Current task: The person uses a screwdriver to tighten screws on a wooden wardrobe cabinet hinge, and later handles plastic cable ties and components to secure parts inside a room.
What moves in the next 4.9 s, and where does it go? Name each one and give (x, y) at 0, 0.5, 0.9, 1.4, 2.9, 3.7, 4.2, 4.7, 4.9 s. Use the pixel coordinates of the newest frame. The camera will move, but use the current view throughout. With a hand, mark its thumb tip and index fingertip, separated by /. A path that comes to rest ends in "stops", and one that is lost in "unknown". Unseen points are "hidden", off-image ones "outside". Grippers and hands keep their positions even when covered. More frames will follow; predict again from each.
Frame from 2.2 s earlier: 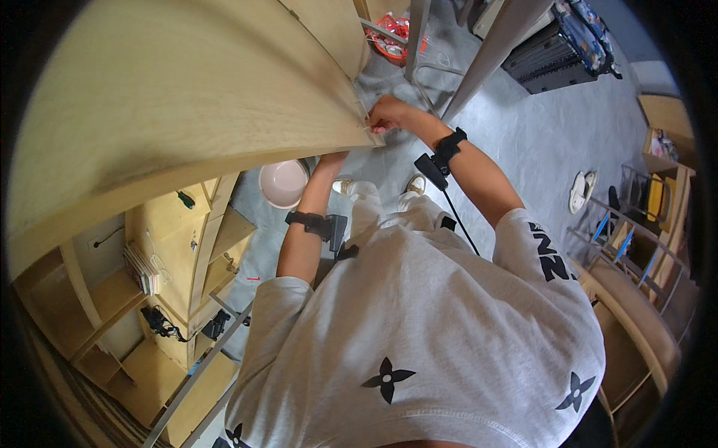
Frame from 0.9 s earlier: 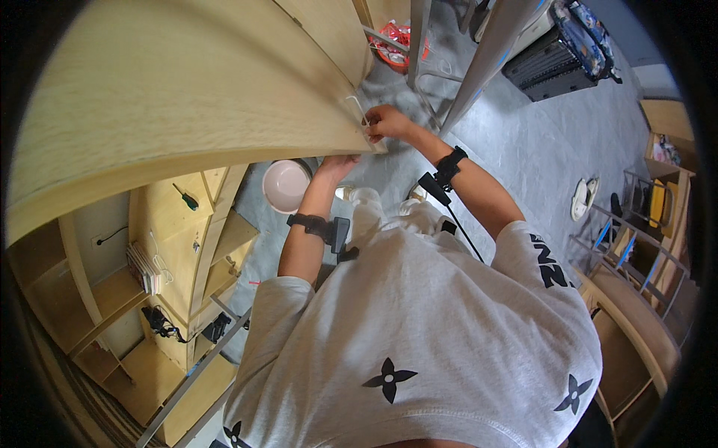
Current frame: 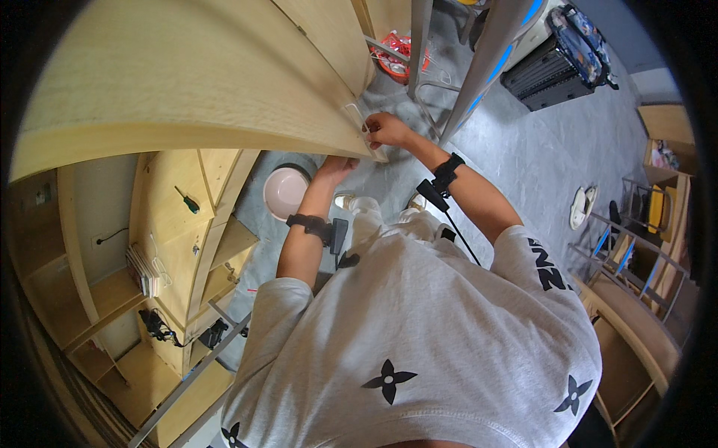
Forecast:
light wooden wardrobe door: (208, 78) (209, 82) (207, 92) (216, 86) (266, 74) (266, 68) (251, 67) stops

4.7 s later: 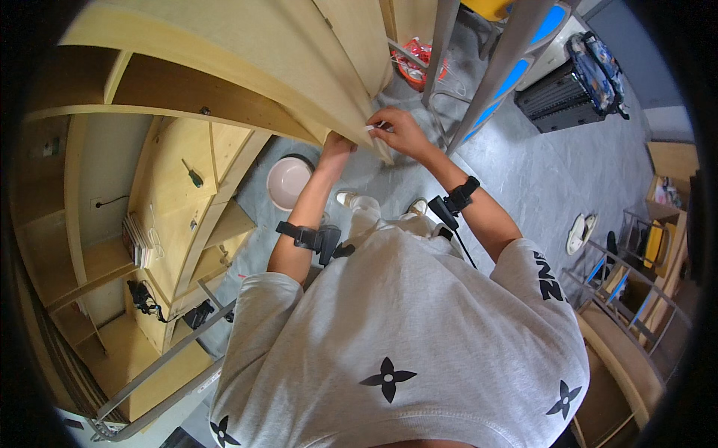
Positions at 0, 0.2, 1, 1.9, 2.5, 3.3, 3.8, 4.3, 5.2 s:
light wooden wardrobe door: (275, 50) (271, 51) (278, 23) outside outside outside (463, 29) (397, 51) outside
green-handled screwdriver: (193, 175) (193, 175) (193, 175) (193, 175) (193, 175) (193, 175) (193, 175) (197, 178) (236, 163)
left hand: (354, 126)/(358, 133) (353, 127)/(355, 132) (344, 134)/(346, 135) (380, 111)/(378, 116) (392, 119)/(388, 129) (409, 109)/(409, 109) (222, 154)/(223, 158) (198, 170)/(198, 173) (241, 167)/(252, 165)
right hand: (374, 131)/(371, 122) (374, 131)/(371, 123) (364, 135)/(360, 125) (363, 123)/(366, 116) (405, 117)/(399, 107) (429, 104)/(425, 93) (456, 185)/(456, 173) (406, 136)/(409, 132) (459, 76)/(467, 74)

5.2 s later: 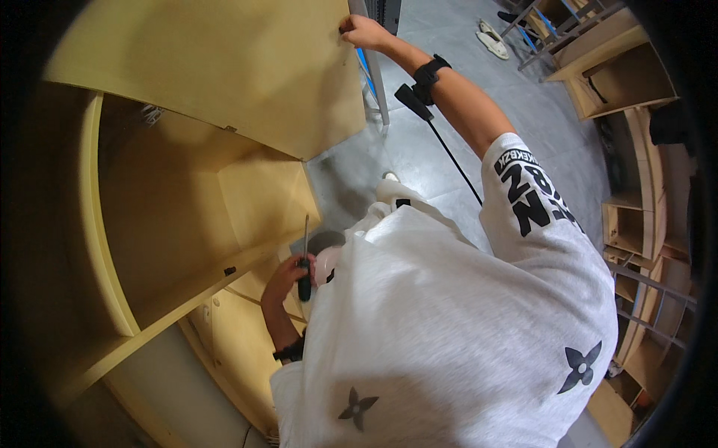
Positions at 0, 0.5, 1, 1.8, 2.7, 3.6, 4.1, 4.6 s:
light wooden wardrobe door: (236, 62) (220, 46) (210, 42) (222, 46) stops
green-handled screwdriver: (304, 263) (321, 122) (344, 84) (362, 65) (359, 61) (361, 58) (361, 59) (356, 55)
left hand: (309, 269)/(315, 259) (326, 118)/(332, 119) (352, 81)/(356, 84) (348, 55)/(352, 53) stops
right hand: (345, 35)/(345, 32) (358, 35)/(350, 25) (364, 78)/(367, 70) (370, 98)/(375, 90) (370, 97)/(373, 93) (369, 94)/(374, 87) (371, 86)/(369, 81) (365, 88)/(371, 73)

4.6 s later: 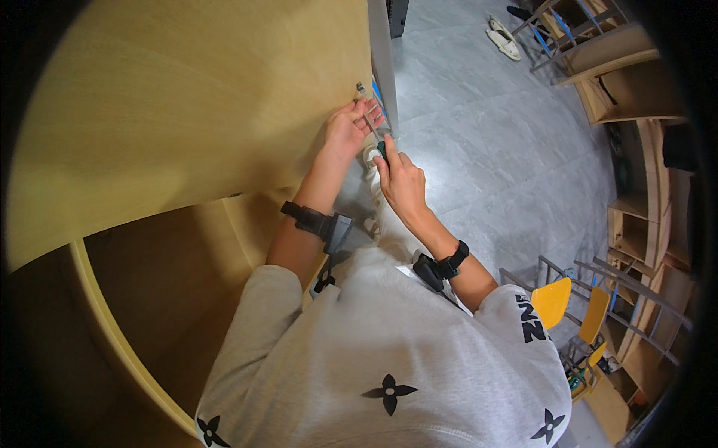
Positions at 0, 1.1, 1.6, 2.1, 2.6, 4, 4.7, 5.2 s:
light wooden wardrobe door: (202, 106) (205, 106) (209, 107) (210, 108) (213, 105) (216, 100) (223, 100) (223, 93)
left hand: (362, 102)/(367, 100) (366, 122)/(370, 119) (360, 117)/(364, 113) (364, 118)/(365, 113) (364, 118)/(368, 112) (370, 122)/(375, 121) (366, 120)/(370, 116) (364, 120)/(368, 118)
right hand: (384, 157)/(391, 137) (387, 164)/(385, 153) (383, 159)/(382, 150) (386, 160)/(384, 151) (385, 163)/(389, 147) (388, 160)/(388, 160) (386, 155)/(380, 165) (381, 159)/(390, 147)

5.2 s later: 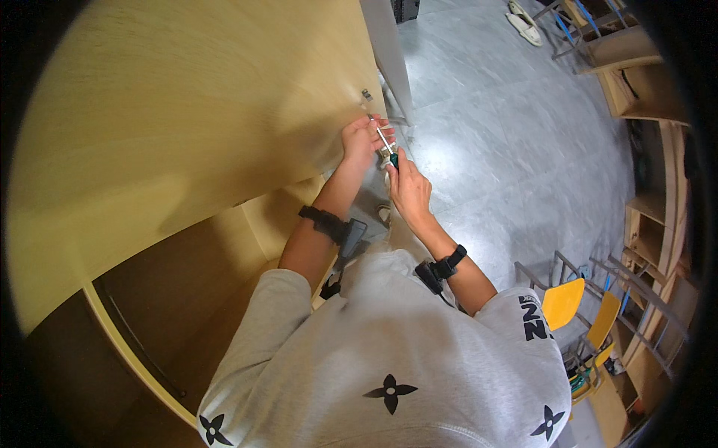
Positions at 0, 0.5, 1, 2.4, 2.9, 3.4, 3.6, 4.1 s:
light wooden wardrobe door: (208, 118) (201, 118) (171, 166) (238, 162) (238, 162) (238, 162) (238, 162) (148, 233)
green-handled screwdriver: (392, 155) (391, 163) (455, 177) (420, 141) (418, 90) (436, 113) (430, 131) (413, 218)
left hand: (375, 119)/(379, 117) (373, 120)/(378, 116) (371, 106)/(377, 102) (408, 278)/(408, 274) (434, 300)/(435, 294) (397, 293)/(395, 287) (380, 289)/(374, 279) (401, 334)/(368, 321)
right hand: (393, 164)/(403, 151) (399, 156)/(384, 162) (457, 175)/(453, 186) (433, 136)/(436, 136) (426, 99)/(416, 92) (438, 119)/(437, 117) (437, 136)/(430, 136) (422, 223)/(414, 216)

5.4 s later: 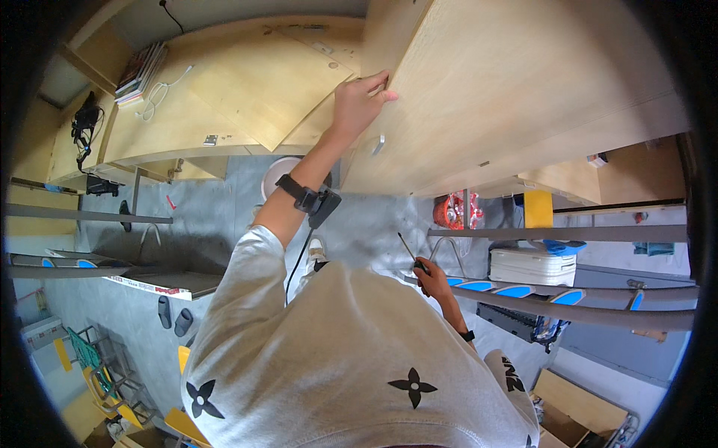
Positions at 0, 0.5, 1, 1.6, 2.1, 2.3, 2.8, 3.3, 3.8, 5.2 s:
light wooden wardrobe door: (505, 101) (497, 100) (525, 65) (512, 34) (505, 30) (492, 89) stops
green-handled screwdriver: (416, 261) (412, 260) (402, 262) (406, 245) (430, 246) (428, 247) (420, 265) (405, 284) (399, 271) hidden
left hand: (397, 95)/(386, 71) (386, 110)/(382, 94) (388, 108)/(385, 99) (383, 99)/(374, 93) (382, 96)/(376, 93) (377, 92)/(369, 93) (339, 217)/(342, 211) (304, 355)/(308, 355) (289, 313)/(291, 310) (372, 385)/(373, 383)
right hand: (417, 269)/(416, 259) (412, 268)/(412, 258) (396, 265)/(398, 256) (403, 254)/(403, 246) (427, 254)/(426, 247) (427, 255)/(425, 248) (422, 274)/(419, 265) (409, 290)/(404, 281) (400, 277)/(395, 270) (406, 261)/(408, 260)

